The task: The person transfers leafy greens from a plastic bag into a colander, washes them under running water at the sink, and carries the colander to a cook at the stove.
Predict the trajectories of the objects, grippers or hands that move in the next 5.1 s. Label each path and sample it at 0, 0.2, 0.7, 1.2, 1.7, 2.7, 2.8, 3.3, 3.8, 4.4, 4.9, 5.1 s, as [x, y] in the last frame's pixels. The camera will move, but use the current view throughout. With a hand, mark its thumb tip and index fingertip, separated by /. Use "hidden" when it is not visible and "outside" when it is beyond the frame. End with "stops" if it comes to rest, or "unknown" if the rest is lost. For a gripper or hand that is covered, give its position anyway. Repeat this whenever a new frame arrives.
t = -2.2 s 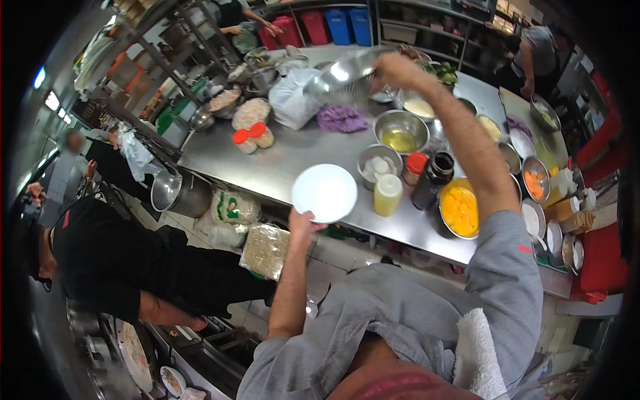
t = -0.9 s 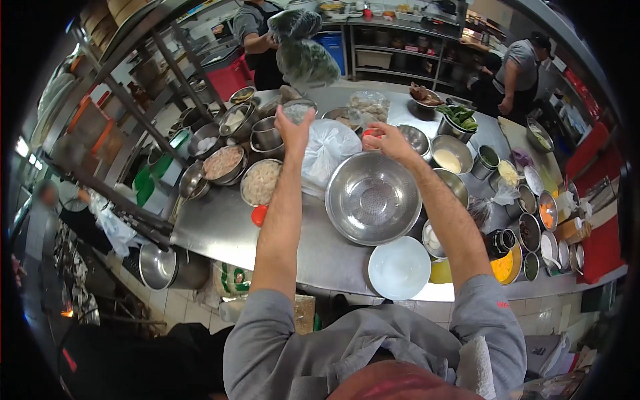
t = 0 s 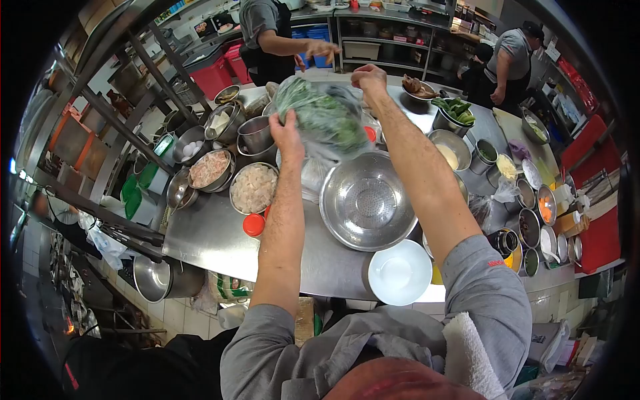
steel colander: [369, 200] [369, 200] [369, 200] [369, 200] [369, 200] [379, 184] [368, 173] [363, 225] outside outside outside outside
clear knotted plastic bag: [322, 118] [311, 124] [313, 125] [313, 125] [304, 142] [322, 336] [335, 388] outside hidden hidden hidden hidden
leafy greens: [324, 120] [313, 123] [315, 123] [315, 123] [311, 150] [335, 313] [344, 362] outside hidden hidden hidden hidden
plastic bag with dark contents: [345, 97] [353, 105] [341, 103] [381, 69] [361, 89] [358, 196] [358, 196] hidden hidden hidden hidden hidden
left hand: [290, 109]/[285, 109] [277, 121]/[268, 125] [292, 139]/[267, 135] [282, 107]/[263, 101] [270, 96]/[273, 103] [241, 264]/[215, 249] [243, 335]/[220, 327] outside unknown
right hand: [349, 75]/[351, 72] [353, 97]/[353, 83] [350, 104]/[350, 98] [399, 45]/[397, 40] [386, 79]/[388, 73] [386, 161]/[377, 142] [379, 148]/[370, 140] [392, 144]/[351, 140] outside unknown

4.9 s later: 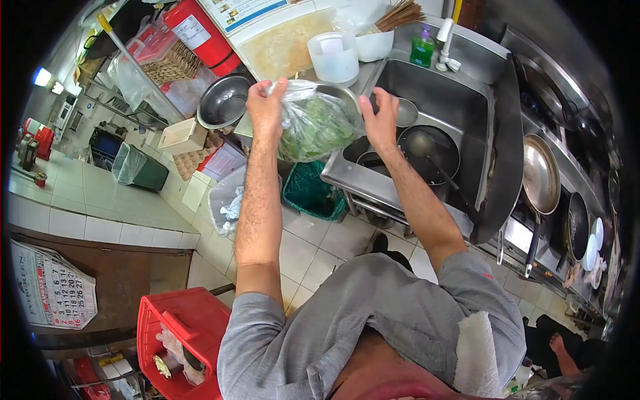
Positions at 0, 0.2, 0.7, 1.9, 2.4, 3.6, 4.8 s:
steel colander: [338, 104] [305, 132] stops
clear knotted plastic bag: [313, 122] [308, 104] [308, 87] [298, 107] [291, 91] [295, 83] [282, 89]
leafy greens: [313, 130] [307, 120] [301, 91] [291, 110] [280, 94] [283, 94] [282, 101]
left hand: [283, 79]/[268, 83] [302, 60]/[287, 63] [286, 72]/[285, 73] [280, 76]/[278, 73] [272, 67]/[274, 64] [270, 80]/[265, 72] [259, 57]/[258, 59]
right hand: [360, 100]/[375, 90] [314, 100]/[320, 87] [290, 59]/[298, 61] [293, 97]/[293, 88] [284, 100]/[289, 95] [280, 93]/[289, 85] [289, 96]/[289, 85]

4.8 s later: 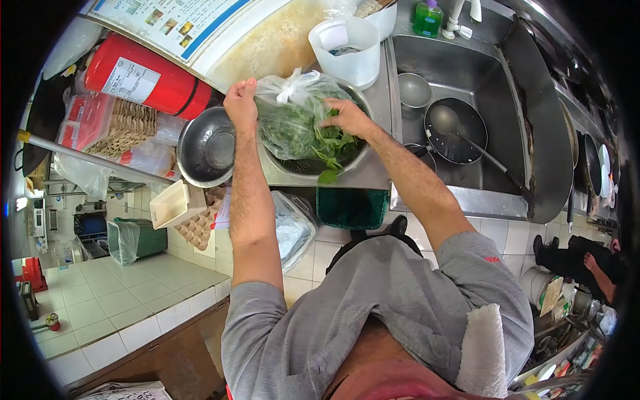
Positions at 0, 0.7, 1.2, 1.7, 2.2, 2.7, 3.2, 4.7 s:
clear knotted plastic bag: [295, 113] [307, 106] [318, 104] [329, 91] [324, 107] [325, 112] [314, 107] [311, 120]
leafy greens: [312, 134] [327, 134] [333, 134] [342, 142] [353, 145] [347, 151] [349, 148] [369, 122]
left hand: [251, 80]/[250, 84] [273, 107]/[275, 107] [303, 125]/[298, 124] [303, 80]/[308, 82] [296, 91]/[304, 89] [286, 69]/[291, 72] [289, 82]/[287, 81] [297, 101]/[315, 100]
right hand: [321, 125]/[314, 109] [326, 131]/[310, 110] [336, 128]/[324, 104] [322, 134]/[316, 99] [363, 129]/[345, 117] [373, 139]/[354, 130] [333, 115]/[329, 112] [323, 141]/[312, 116]

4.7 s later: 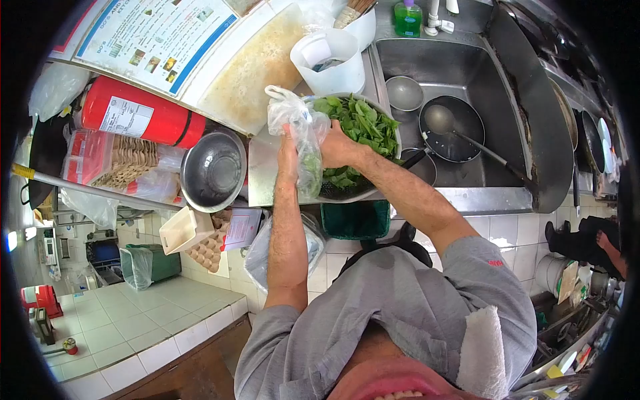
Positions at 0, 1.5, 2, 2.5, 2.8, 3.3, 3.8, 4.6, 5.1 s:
steel colander: [352, 152] [352, 152] [352, 152] [352, 152] [352, 152] [352, 152] [352, 152] [352, 152] [408, 124]
clear knotted plastic bag: [300, 140] [283, 137] [293, 124] [282, 136] [267, 139] [257, 139] [229, 259] hidden hidden
leafy greens: [358, 135] [360, 146] [370, 140] [361, 150] [358, 145] [355, 146] [344, 148] [344, 148] [363, 146]
left hand: [283, 124]/[302, 120] [281, 122]/[274, 108] [284, 106]/[295, 95] [253, 121]/[264, 106] [242, 134]/[252, 122] [226, 146]/[227, 134] [202, 269]/[202, 259] [275, 149]/[247, 143] [325, 140]/[321, 130]
right hand: [315, 159]/[301, 136] [342, 135]/[333, 113] [308, 173]/[295, 140] [344, 125]/[341, 111] [348, 139]/[333, 122] [350, 143]/[336, 124] [336, 152]/[339, 123] [337, 157]/[334, 134] [348, 156]/[338, 134]

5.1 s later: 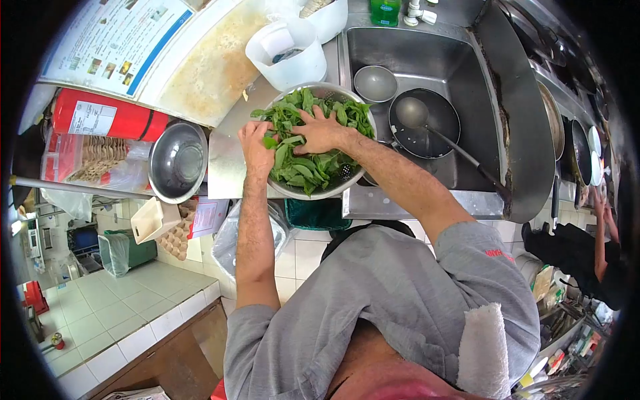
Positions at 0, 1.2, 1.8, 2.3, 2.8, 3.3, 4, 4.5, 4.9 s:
steel colander: [318, 142] [317, 148] [312, 145] [401, 98] [418, 90] [416, 84] [405, 78] [407, 79] [406, 88]
leafy greens: [315, 143] [316, 142] [309, 141] [400, 91] [420, 86] [416, 80] [405, 74] [419, 71] [409, 89]
left hand: [275, 136]/[270, 127] [277, 144]/[274, 134] [281, 159]/[275, 150] [363, 97]/[361, 87] [392, 88]/[386, 78] [389, 84]/[383, 74] [378, 82]/[372, 73] [422, 84]/[415, 60] [425, 84]/[420, 69]
right hand: [298, 153]/[290, 130] [323, 88]/[310, 74] [364, 127]/[361, 125] [429, 10]/[426, 15] [413, 49]/[421, 35] [414, 58]/[413, 56] [425, 57]/[428, 49] [427, 101]/[423, 100] [428, 106]/[430, 97]

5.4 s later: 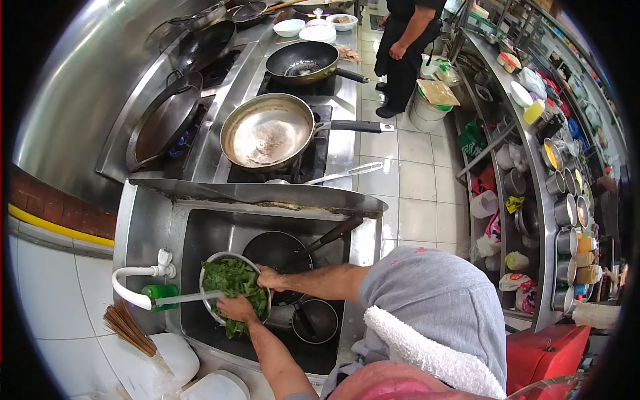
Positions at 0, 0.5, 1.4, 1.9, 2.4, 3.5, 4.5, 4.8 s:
leafy greens: [235, 288] [234, 283] [243, 283] [238, 282] [243, 289] [244, 298] [242, 280] [241, 281]
left hand: [235, 294]/[222, 296] [229, 284]/[207, 284] [239, 292]/[220, 277] [253, 308]/[232, 293] [215, 297]/[210, 295] [247, 283]/[235, 287] [244, 296]/[237, 300] [241, 287]/[237, 293]
right hand: [261, 283]/[253, 266] [256, 276]/[248, 265] [263, 277]/[253, 264] [264, 276]/[256, 264] [265, 280]/[255, 270] [267, 281]/[258, 274] [268, 270]/[261, 261] [267, 273]/[258, 266]

